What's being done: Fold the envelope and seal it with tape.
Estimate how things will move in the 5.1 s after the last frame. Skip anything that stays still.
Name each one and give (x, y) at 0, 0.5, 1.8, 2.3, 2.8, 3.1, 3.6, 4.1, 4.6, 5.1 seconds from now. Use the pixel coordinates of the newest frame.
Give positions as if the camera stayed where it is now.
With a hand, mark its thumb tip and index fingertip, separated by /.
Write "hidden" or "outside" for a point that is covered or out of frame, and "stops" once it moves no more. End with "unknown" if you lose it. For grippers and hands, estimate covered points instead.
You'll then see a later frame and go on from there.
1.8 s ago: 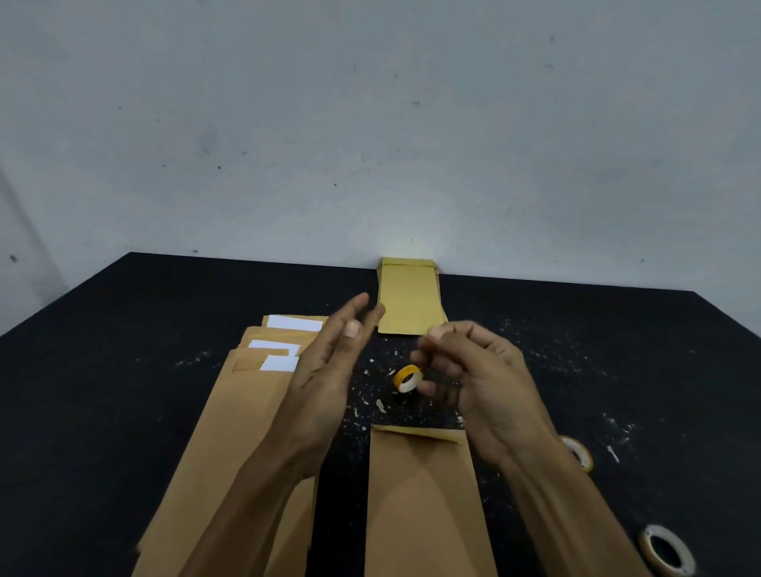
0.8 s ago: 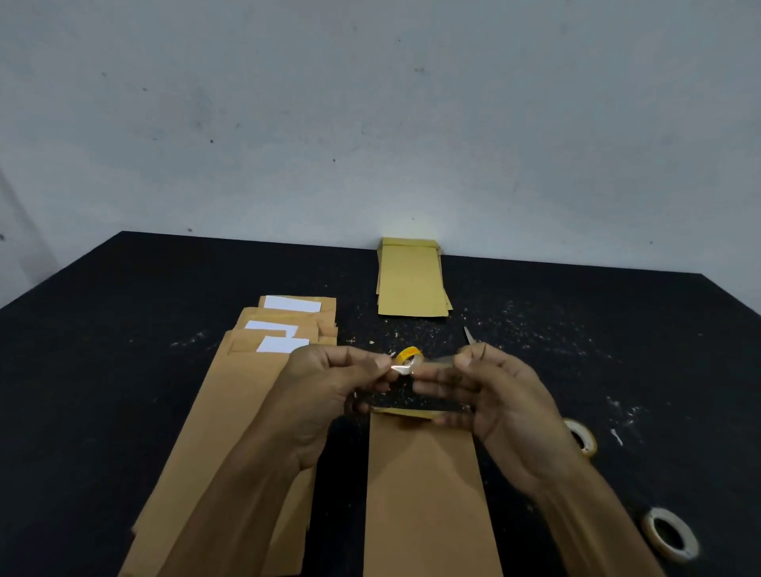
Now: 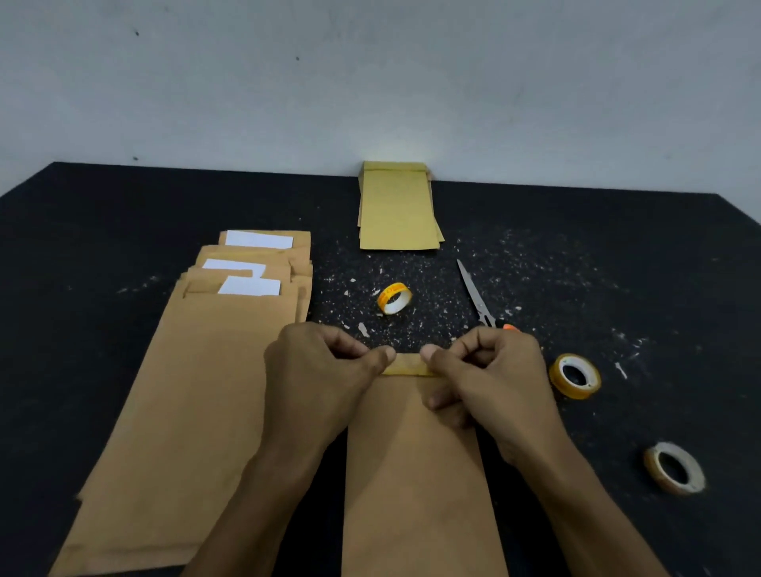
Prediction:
brown paper envelope: (419, 470) (415, 461) (420, 484) (417, 503) (409, 464) (412, 358) (407, 223) (396, 211) (387, 186) (387, 186)
brown paper envelope: (196, 399) (196, 399) (196, 399) (196, 399) (196, 399) (196, 399) (196, 399) (196, 399) (196, 399) (220, 398)
strip of clear tape: (407, 360) (405, 370) (398, 374) (405, 377) (408, 339) (415, 243) (404, 165) (395, 163) hidden hidden
left hand: (397, 341)/(373, 357) (394, 354)/(377, 362) (363, 364)/(369, 334) (362, 364)/(369, 342) (364, 329)/(367, 314) (362, 246)/(357, 224) (379, 209)/(374, 207) (368, 200)/(362, 202) (305, 202)/(301, 195) (255, 337)/(188, 301)
right hand: (425, 344)/(444, 365) (423, 361)/(439, 377) (420, 366)/(440, 383) (443, 380)/(465, 392) (445, 374)/(464, 358) (453, 349)/(454, 364) (428, 205)/(431, 208) (418, 198)/(432, 194) (362, 215)/(363, 215) (307, 319)/(308, 320)

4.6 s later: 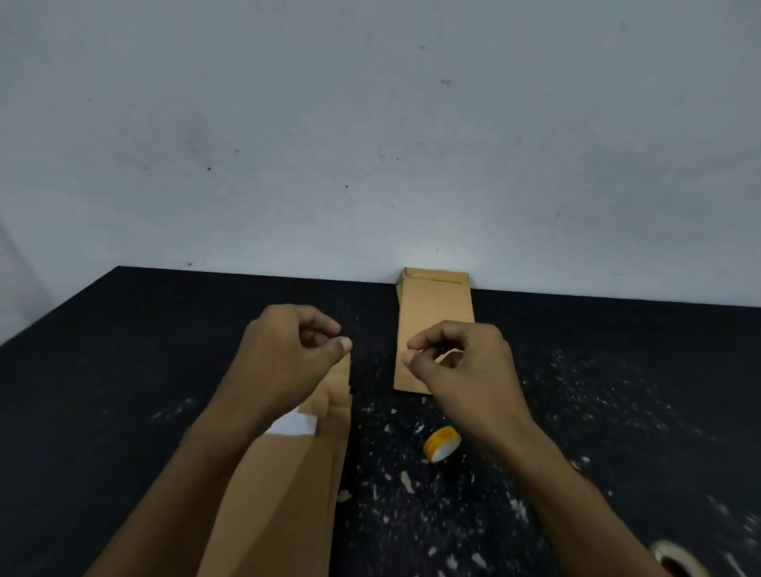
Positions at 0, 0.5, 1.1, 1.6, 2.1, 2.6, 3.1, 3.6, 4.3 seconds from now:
brown paper envelope: (271, 512) outside outside outside outside outside outside outside outside
left hand: (348, 339)/(344, 330) (282, 495)/(215, 444) (265, 482)/(255, 427) (308, 512)/(307, 438) (380, 543)/(362, 432) outside/(418, 395) (417, 553)/(418, 466) (405, 475)/(409, 418) (438, 574)/(450, 558)
right hand: (406, 352)/(408, 354) (345, 488)/(348, 494) (362, 437)/(334, 408) (393, 497)/(370, 429) (411, 573)/(365, 461) (433, 497)/(404, 442) (458, 475)/(438, 430) (516, 519)/(485, 451) (534, 572)/outside

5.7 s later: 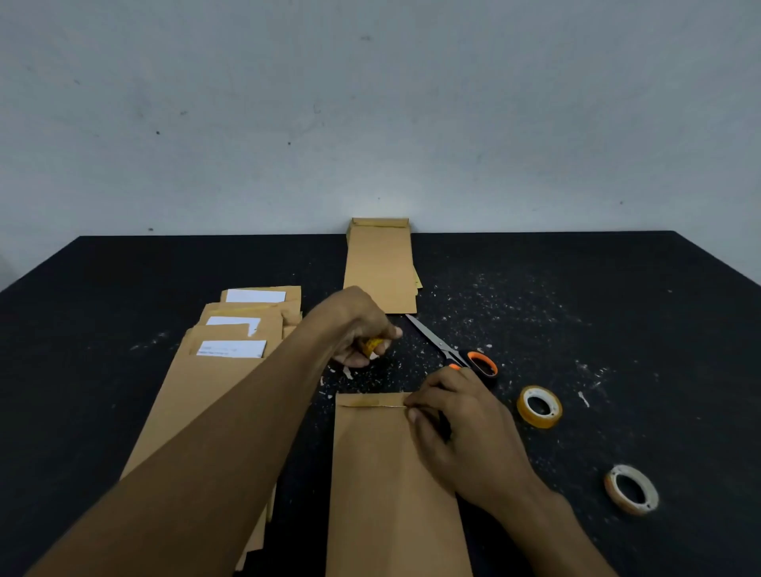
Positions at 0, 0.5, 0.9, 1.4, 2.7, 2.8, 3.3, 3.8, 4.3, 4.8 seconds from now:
small yellow tape roll: (375, 346) (373, 345) (351, 360) (368, 372) (366, 381) (366, 391) (363, 398) (295, 381) (279, 427) (315, 404)
orange-handled scissors: (455, 355) (455, 355) (455, 355) (455, 355) (455, 355) (436, 358) (456, 359) (401, 394) (392, 429) (454, 368)
strip of clear tape: hidden hidden hidden hidden (338, 274) (345, 281) (348, 294) (294, 279) (322, 328) (331, 293)
left hand: (400, 325)/(386, 341) (384, 327)/(379, 330) (356, 341)/(376, 326) (374, 348)/(387, 318) (378, 348)/(334, 225) (379, 358)/(343, 231) (374, 365)/(348, 246) (311, 352)/(300, 226) (309, 396)/(347, 280) (338, 374)/(343, 242)
right hand: (412, 408)/(403, 404) (411, 410)/(402, 402) (412, 412)/(403, 403) (355, 386)/(354, 384) (441, 349)/(428, 351) (467, 353)/(452, 348) (474, 367)/(468, 359) (415, 425)/(406, 395) (427, 458)/(401, 426) (450, 381)/(470, 378)

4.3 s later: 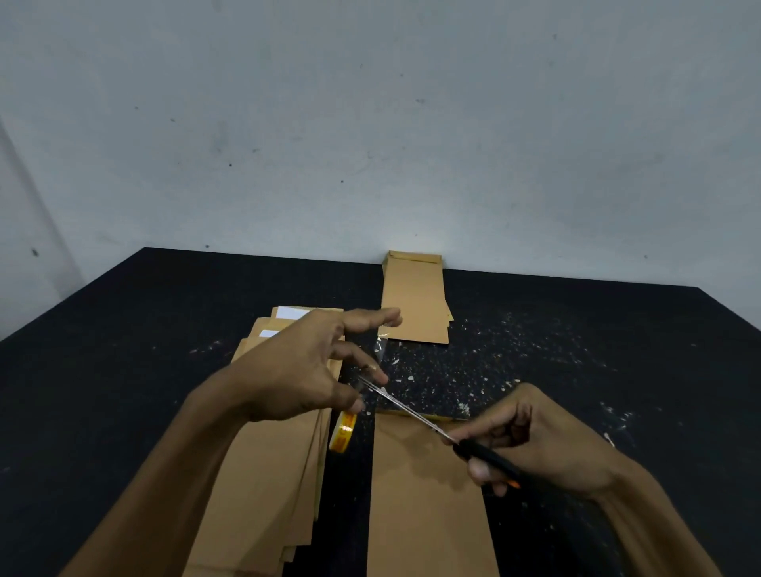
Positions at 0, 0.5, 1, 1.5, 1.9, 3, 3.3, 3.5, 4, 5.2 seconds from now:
small yellow tape roll: (342, 431) (379, 411) (421, 410) (451, 379) (448, 375) (417, 368) stops
orange-handled scissors: (449, 438) (492, 395) (489, 388) hidden hidden hidden hidden (481, 390) stops
strip of clear tape: (380, 347) (395, 317) (428, 312) (399, 295) hidden hidden (381, 304) (395, 313) (427, 329) (422, 407)
left hand: (366, 407)/(405, 308) (395, 388)/(409, 276) (430, 386)/(436, 269) (442, 363)/(405, 264) (465, 400)/(438, 351) (407, 321)/(408, 302) (334, 284)/(366, 267) (344, 295)/(379, 275) (358, 314)/(378, 286) (403, 401)/(404, 408)
right hand: (470, 473)/(444, 443) (483, 409)/(502, 408) (474, 395)/(476, 383) (465, 351)/(446, 344) (448, 336)/(448, 338) (433, 349)/(435, 355) (408, 332)/(403, 335) (407, 332)/(406, 338) (430, 329)/(427, 331) (446, 406)/(449, 412)

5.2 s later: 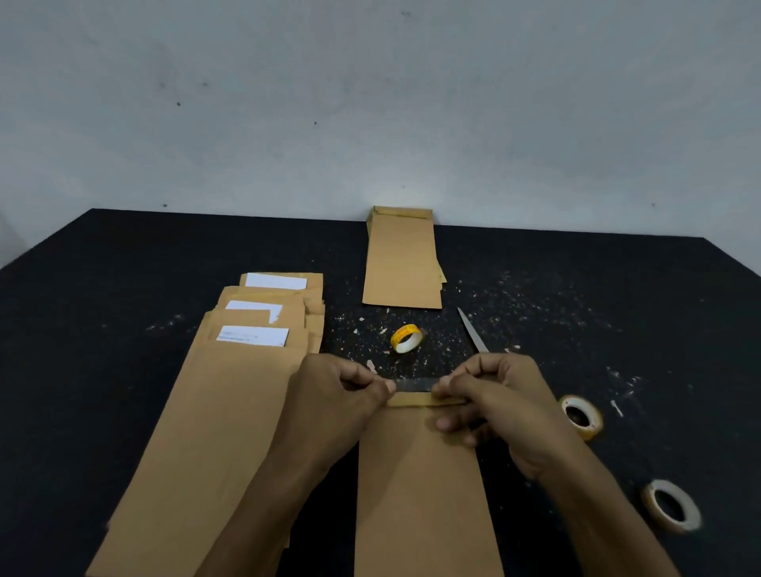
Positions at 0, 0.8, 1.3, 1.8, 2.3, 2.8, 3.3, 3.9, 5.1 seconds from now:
brown paper envelope: (423, 488) (424, 509) (425, 515) (425, 520) (427, 530) (426, 528) (432, 538) (419, 362) (401, 243)
strip of clear tape: (414, 384) (413, 403) (411, 406) (404, 408) (407, 409) (411, 412) (415, 412) (402, 259) (398, 204)
left hand: (392, 378)/(393, 387) (408, 383)/(391, 398) (406, 388)/(386, 396) (385, 398)/(363, 386) (379, 394)/(373, 378) (382, 394)/(372, 380) (364, 397)/(368, 398) (347, 259)/(349, 245) (375, 228)/(368, 227)
right hand: (441, 382)/(444, 388) (427, 395)/(438, 407) (423, 399)/(436, 409) (423, 399)/(435, 409) (434, 404)/(444, 418) (451, 412)/(472, 399) (468, 417)/(465, 407) (452, 350)/(449, 359) (417, 236)/(432, 234)

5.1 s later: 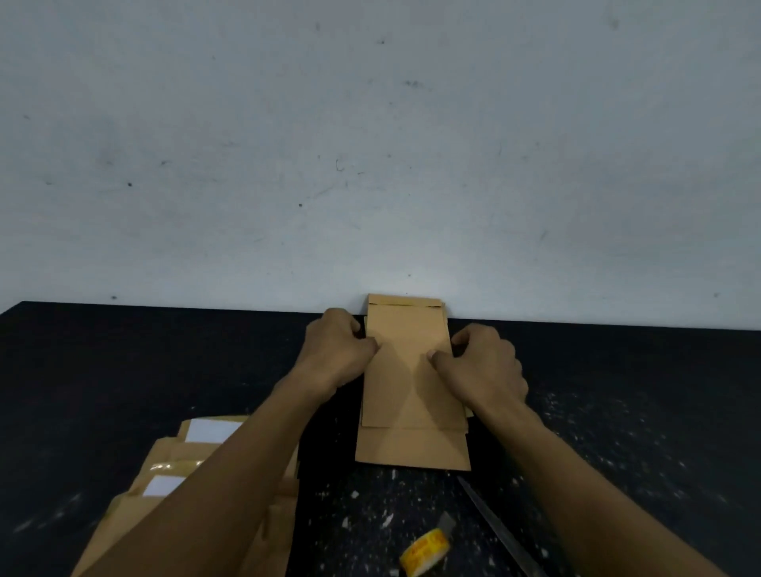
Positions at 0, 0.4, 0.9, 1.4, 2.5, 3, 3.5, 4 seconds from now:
brown paper envelope: (410, 360) (401, 387) stops
brown paper envelope: (119, 529) (119, 529) outside outside outside outside outside outside
left hand: (375, 336)/(366, 338) (296, 404)/(292, 394) outside outside unknown
right hand: (431, 347)/(451, 342) (339, 462)/(347, 461) outside outside outside outside unknown

